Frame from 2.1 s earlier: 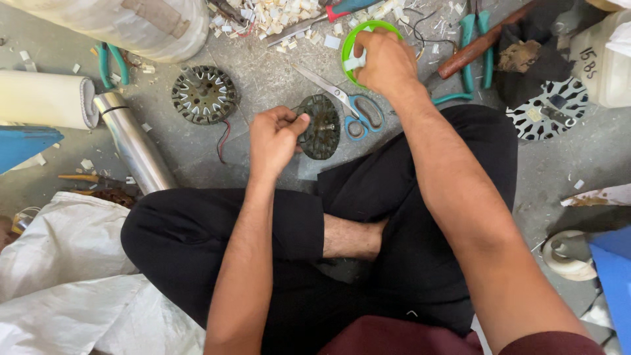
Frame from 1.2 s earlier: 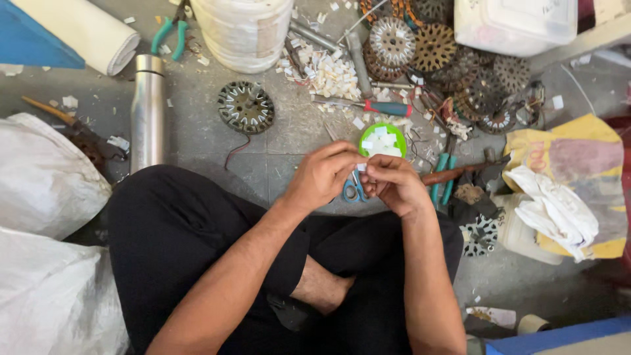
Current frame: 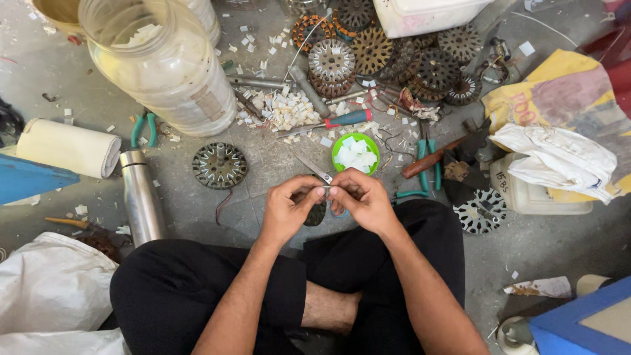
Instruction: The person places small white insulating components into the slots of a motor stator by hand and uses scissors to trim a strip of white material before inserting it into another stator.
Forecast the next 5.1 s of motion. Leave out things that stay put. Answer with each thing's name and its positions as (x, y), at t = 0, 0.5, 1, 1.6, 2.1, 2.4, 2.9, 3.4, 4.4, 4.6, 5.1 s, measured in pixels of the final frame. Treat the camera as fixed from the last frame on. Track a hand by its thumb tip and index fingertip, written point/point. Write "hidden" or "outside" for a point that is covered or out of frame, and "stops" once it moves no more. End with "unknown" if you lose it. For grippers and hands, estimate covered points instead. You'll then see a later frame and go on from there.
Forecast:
dark motor stator with shaft: (314, 210) (314, 210) (307, 207) (311, 196) (315, 199) (317, 198) (318, 198) (315, 203) (315, 207) (315, 205) (312, 214)
small white insulation piece: (326, 187) (321, 191) (311, 190) (312, 192) (313, 193) (314, 200) hidden hidden hidden hidden hidden
small white insulation piece: hidden hidden hidden hidden hidden hidden hidden hidden hidden (347, 152) (317, 184)
left hand: (322, 190)/(321, 186) (315, 196)/(314, 193) (303, 182)/(291, 174) (304, 184)/(299, 185) (306, 184)/(302, 188) (306, 185)/(303, 187) (311, 199)/(311, 188) (302, 198)/(305, 188) (307, 191)/(305, 180) (310, 190)/(305, 177) (311, 185)/(309, 181)
right hand: (333, 191)/(331, 188) (325, 194)/(326, 191) (317, 194)/(317, 183) (315, 197)/(310, 192) (319, 196)/(318, 191) (318, 197)/(317, 194) (326, 197)/(324, 194) (332, 189)/(333, 185) (348, 162)/(348, 156) (341, 157)/(344, 154) (322, 188)/(322, 183)

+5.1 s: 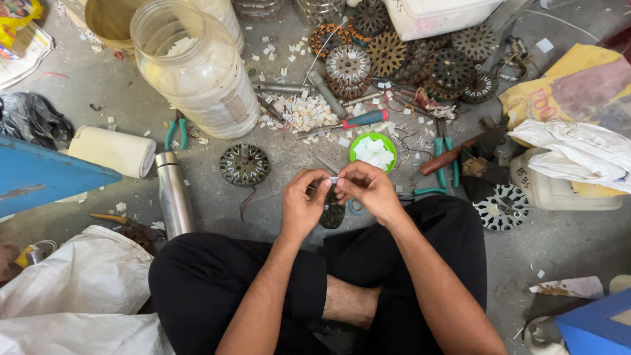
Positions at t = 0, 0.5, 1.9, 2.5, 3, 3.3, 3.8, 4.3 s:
dark motor stator with shaft: (332, 209) (332, 209) (332, 209) (326, 198) (324, 194) (327, 195) (328, 196) (330, 191)
small white insulation piece: (333, 179) (324, 173) (327, 187) (324, 191) (325, 191) (325, 191) (324, 197) hidden
left hand: (328, 181)/(326, 177) (323, 179)/(322, 175) (325, 188)/(321, 188) (320, 185)/(315, 187) (319, 187)/(314, 186) (316, 187)/(314, 185) (314, 198)/(314, 186) (307, 188)/(312, 175)
right hand: (338, 183)/(338, 179) (330, 180)/(332, 174) (331, 189)/(331, 185) (329, 195)/(328, 186) (329, 194)/(325, 188) (332, 196)/(329, 186) (329, 196)/(328, 193) (366, 151)/(373, 140)

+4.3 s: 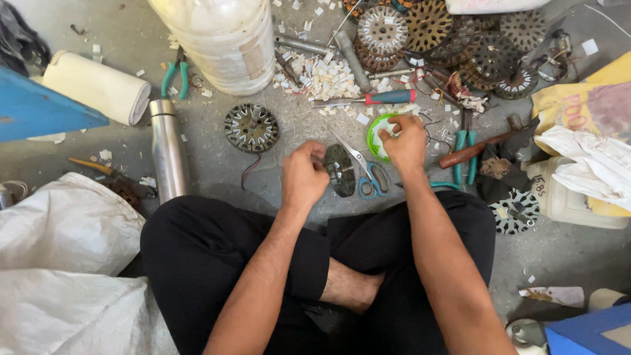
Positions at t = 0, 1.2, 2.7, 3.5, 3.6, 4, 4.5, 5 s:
small white insulation piece: hidden (353, 155) (345, 165) (341, 164) (342, 168) stops
left hand: (316, 165)/(323, 152) (346, 160)/(348, 150) (341, 167)/(339, 165) (328, 167)/(323, 157) (329, 172)/(323, 161) (330, 176)/(324, 163) stops
right hand: (380, 132)/(389, 121) (359, 162)/(359, 158) (348, 166)/(351, 165) (343, 168)/(347, 160) (345, 170)/(346, 163) (345, 172)/(345, 167) (343, 175)/(341, 170) (338, 176)/(340, 165)

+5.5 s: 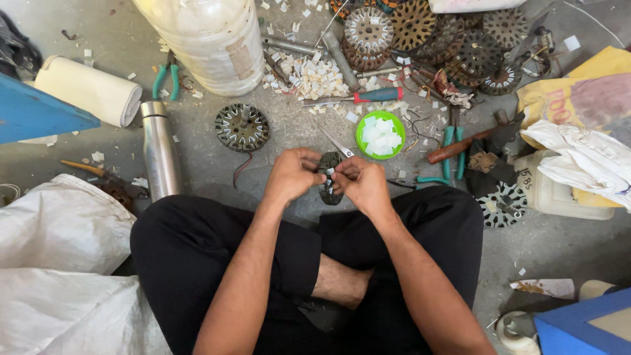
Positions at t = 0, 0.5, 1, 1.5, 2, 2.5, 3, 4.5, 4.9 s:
small white insulation piece: hidden hidden hidden hidden hidden (339, 160) (342, 158) (331, 172) (330, 171)
left hand: (323, 179)/(318, 157) (322, 179)/(318, 158) (313, 173)/(317, 159) (306, 167)/(313, 156) (314, 153)/(315, 142) (334, 160)/(334, 152) (338, 162)/(337, 157) (326, 160)/(321, 164) (321, 167)/(320, 167)
right hand: (334, 174)/(335, 172) (333, 176)/(333, 173) (331, 177)/(332, 175) (355, 123)/(356, 119) (340, 141)/(341, 135) (343, 171)/(347, 163) (349, 162)/(350, 160) (336, 175)/(337, 167) (333, 178)/(334, 166)

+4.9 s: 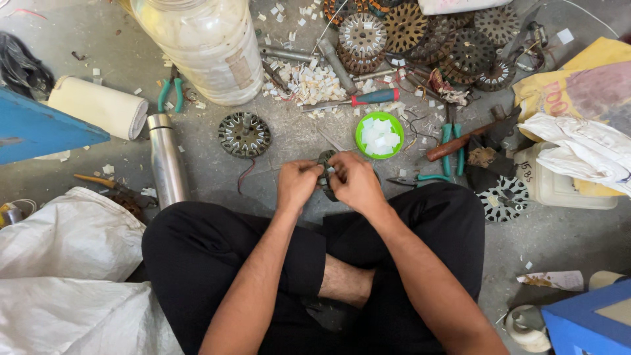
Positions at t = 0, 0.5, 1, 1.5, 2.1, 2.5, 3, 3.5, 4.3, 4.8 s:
small white insulation piece: hidden hidden hidden hidden (347, 156) (349, 154) (354, 154) (354, 155) (345, 168) (339, 175)
left hand: (321, 166)/(320, 166) (320, 177)/(318, 166) (319, 178)/(319, 166) (317, 161)/(320, 153) (334, 163)/(335, 155) (344, 161)/(342, 155) (351, 161)/(349, 157) (348, 162)/(348, 154) (332, 163)/(327, 163) (324, 170)/(327, 165)
right hand: (333, 177)/(334, 164) (333, 174)/(332, 171) (337, 171)/(337, 167) (382, 139)/(386, 131) (364, 150)/(360, 146) (357, 155)/(355, 151) (358, 156)/(362, 157) (359, 161)/(358, 154) (342, 174)/(341, 165) (344, 176)/(343, 173)

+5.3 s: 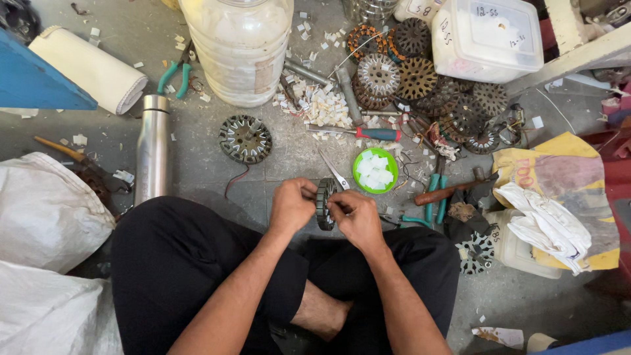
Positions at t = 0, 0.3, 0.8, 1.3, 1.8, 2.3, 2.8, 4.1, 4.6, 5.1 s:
dark motor stator with shaft: (326, 204) (326, 205) (329, 208) (328, 214) (319, 222) (322, 232) stops
small white insulation piece: hidden hidden hidden hidden (380, 176) (374, 183) (351, 197) (341, 186) (344, 189) (344, 198)
left hand: (311, 203)/(316, 193) (312, 201)/(315, 192) (312, 197)/(319, 184) (326, 190)/(329, 185) (329, 193)/(332, 188) (339, 202)/(346, 186) (348, 197)/(351, 188) (338, 189)/(338, 183) (341, 196)/(340, 193) (340, 206)/(342, 199)
right hand: (330, 205)/(330, 201) (330, 206)/(330, 201) (371, 177)/(378, 165) (369, 179)/(374, 167) (371, 175)/(377, 172) (371, 175)/(374, 171) (355, 192)/(357, 186) (348, 188)/(347, 185) (347, 191)/(349, 192) (345, 202)/(345, 193)

